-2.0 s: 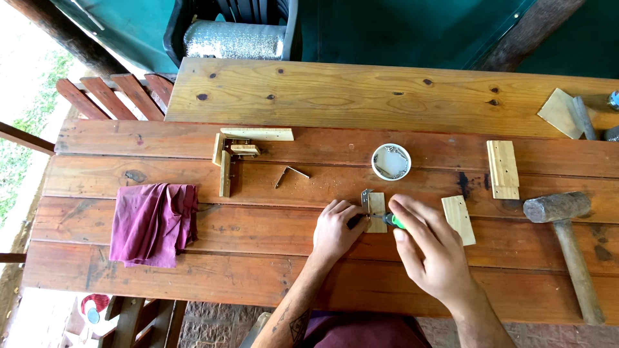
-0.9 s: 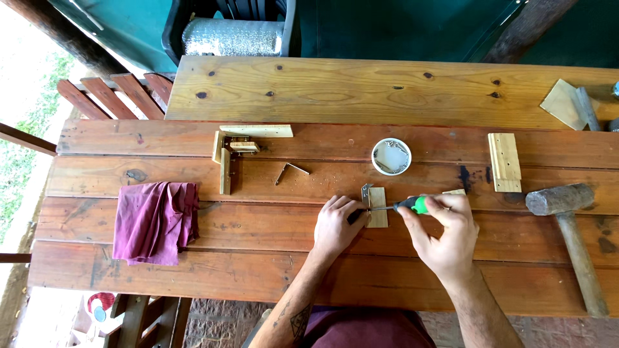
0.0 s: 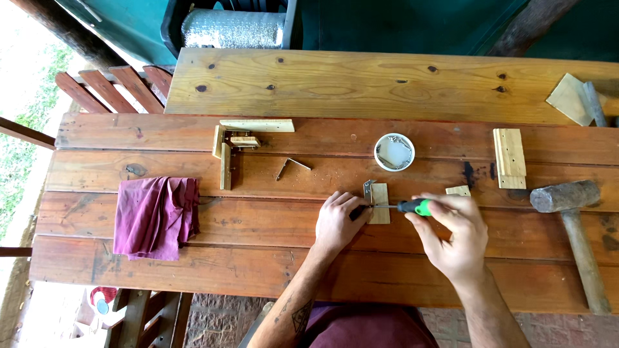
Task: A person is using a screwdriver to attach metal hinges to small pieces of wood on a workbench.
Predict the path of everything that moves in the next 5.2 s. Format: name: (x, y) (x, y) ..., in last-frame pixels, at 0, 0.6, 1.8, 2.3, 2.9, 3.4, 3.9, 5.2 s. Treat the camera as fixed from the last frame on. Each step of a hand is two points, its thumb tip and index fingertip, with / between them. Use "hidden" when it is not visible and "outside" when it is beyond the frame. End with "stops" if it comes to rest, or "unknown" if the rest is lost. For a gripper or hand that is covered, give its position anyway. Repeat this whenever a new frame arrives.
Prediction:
green and black screwdriver: (404, 206) (409, 210) (377, 206) (379, 198) (379, 205) (378, 201) (380, 203) (459, 231)
short wood piece with metal bracket: (379, 202) (379, 202) (379, 202) (379, 202) (379, 202) (379, 202) (381, 200) (355, 210)
flat rectangular wood piece: (458, 191) (458, 191) (458, 191) (458, 191) (458, 191) (458, 191) (458, 191) (465, 208)
left hand: (371, 210)/(368, 205) (371, 212)/(369, 203) (369, 211)/(373, 202) (369, 208)/(371, 207) (369, 210)/(371, 204) (371, 211)/(372, 204) (378, 212)/(375, 202) (354, 226)/(353, 197)
right hand: (414, 214)/(431, 201) (409, 218)/(435, 212) (422, 223)/(433, 226) (448, 224)/(408, 211) (427, 224)/(420, 225) (422, 223)/(405, 213) (427, 224)/(406, 210) (457, 226)/(470, 214)

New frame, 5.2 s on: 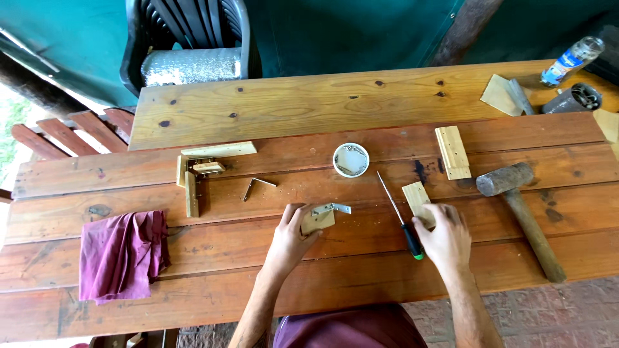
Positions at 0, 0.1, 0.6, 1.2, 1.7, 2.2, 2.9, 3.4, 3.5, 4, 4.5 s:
short wood piece with metal bracket: (318, 218) (317, 217) (310, 217) (313, 217) (317, 196) (324, 193) stops
flat rectangular wood piece: (419, 202) (412, 197) (338, 222) (333, 223) (328, 218) (332, 223) stops
left hand: (320, 234)/(314, 206) (320, 230)/(312, 202) (314, 231)/(316, 199) (316, 231)/(321, 196) (303, 227)/(303, 220) (324, 231)/(332, 215) (325, 231)/(332, 218) (333, 221)/(330, 218) (333, 221)/(331, 218) (332, 220)/(329, 216) (333, 216)/(329, 211)
right hand: (415, 220)/(424, 208) (412, 217)/(417, 204) (352, 234)/(343, 212) (347, 235)/(341, 221) (332, 237)/(334, 224) (342, 222)/(336, 221) (343, 220)/(340, 209) (361, 180)/(356, 175) (365, 167)/(364, 163) (368, 163)/(367, 161) (364, 162)/(367, 160)

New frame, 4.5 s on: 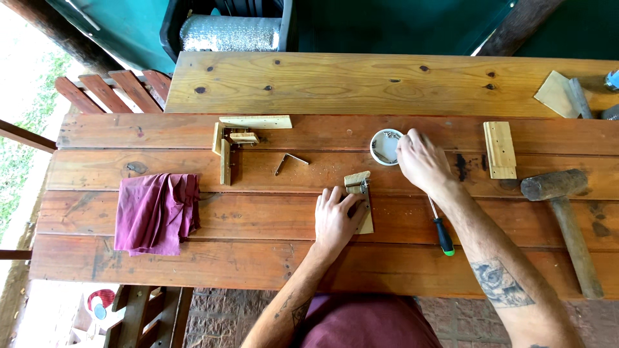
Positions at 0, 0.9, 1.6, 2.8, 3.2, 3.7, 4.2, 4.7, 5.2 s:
green and black screwdriver: (438, 222) (438, 222) (438, 222) (434, 191) (410, 183) (410, 184) (408, 185) (394, 177) (382, 179)
right hand: (402, 152)/(405, 151) (368, 192)/(367, 189) (363, 194)/(364, 192) (458, 195)/(466, 173) (427, 188)/(429, 168) (429, 190)/(430, 169) (426, 190)/(427, 168) (412, 181)/(418, 158) (391, 181)/(386, 166)

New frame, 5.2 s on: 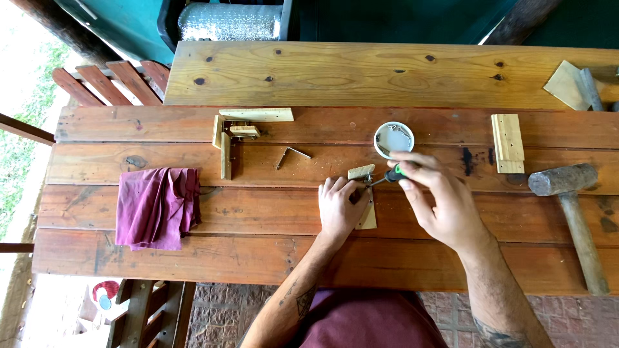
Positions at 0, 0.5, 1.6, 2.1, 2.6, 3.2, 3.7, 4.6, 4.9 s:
green and black screwdriver: (390, 176) (387, 177) (383, 164) (386, 184) (365, 178) (360, 158) (348, 157) (470, 180) (470, 183)
right hand: (399, 178)/(394, 163) (398, 180)/(385, 167) (394, 177)/(381, 155) (428, 176)/(407, 172) (407, 181)/(412, 185) (418, 189)/(423, 197) (408, 185)/(412, 187) (464, 200)/(472, 187) (425, 152)/(426, 150)

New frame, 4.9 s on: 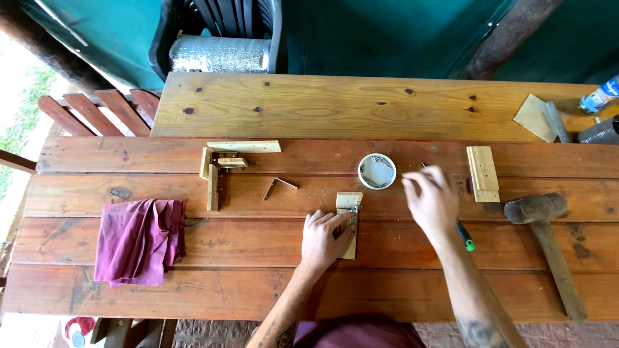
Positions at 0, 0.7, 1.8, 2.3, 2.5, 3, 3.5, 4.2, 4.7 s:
left hand: (352, 229)/(353, 217) (353, 227)/(353, 215) (346, 229)/(348, 212) (349, 239)/(347, 228) (349, 233)/(348, 223) (350, 229)/(348, 220) (349, 228)/(348, 222) stops
right hand: (406, 181)/(406, 178) (390, 170)/(393, 170) (348, 232)/(350, 229) (353, 233)/(354, 229) (352, 228)/(352, 224) (356, 224)/(356, 222) (354, 225)/(351, 222) (356, 226)/(357, 222) (357, 224)/(358, 223)

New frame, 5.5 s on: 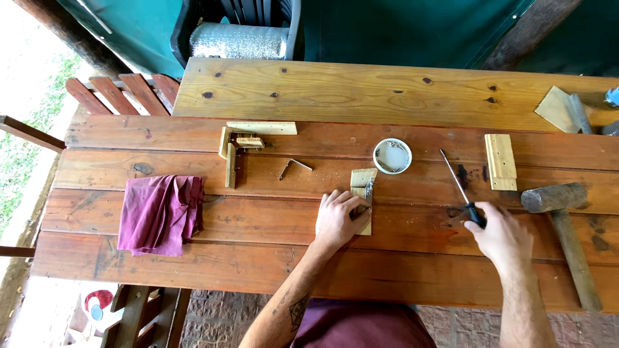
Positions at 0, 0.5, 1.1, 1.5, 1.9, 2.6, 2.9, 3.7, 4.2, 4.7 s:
green and black screwdriver: (466, 198) (457, 195) (410, 198) (402, 196) (396, 197) stops
right hand: (466, 222)/(477, 205) (477, 195)/(489, 179) (423, 200)/(433, 182) (415, 203)/(415, 175) (406, 200)/(407, 176) (400, 201)/(396, 183) (405, 203)/(403, 184) (399, 200)/(396, 180) (393, 204)/(401, 186) (397, 204)/(400, 190)

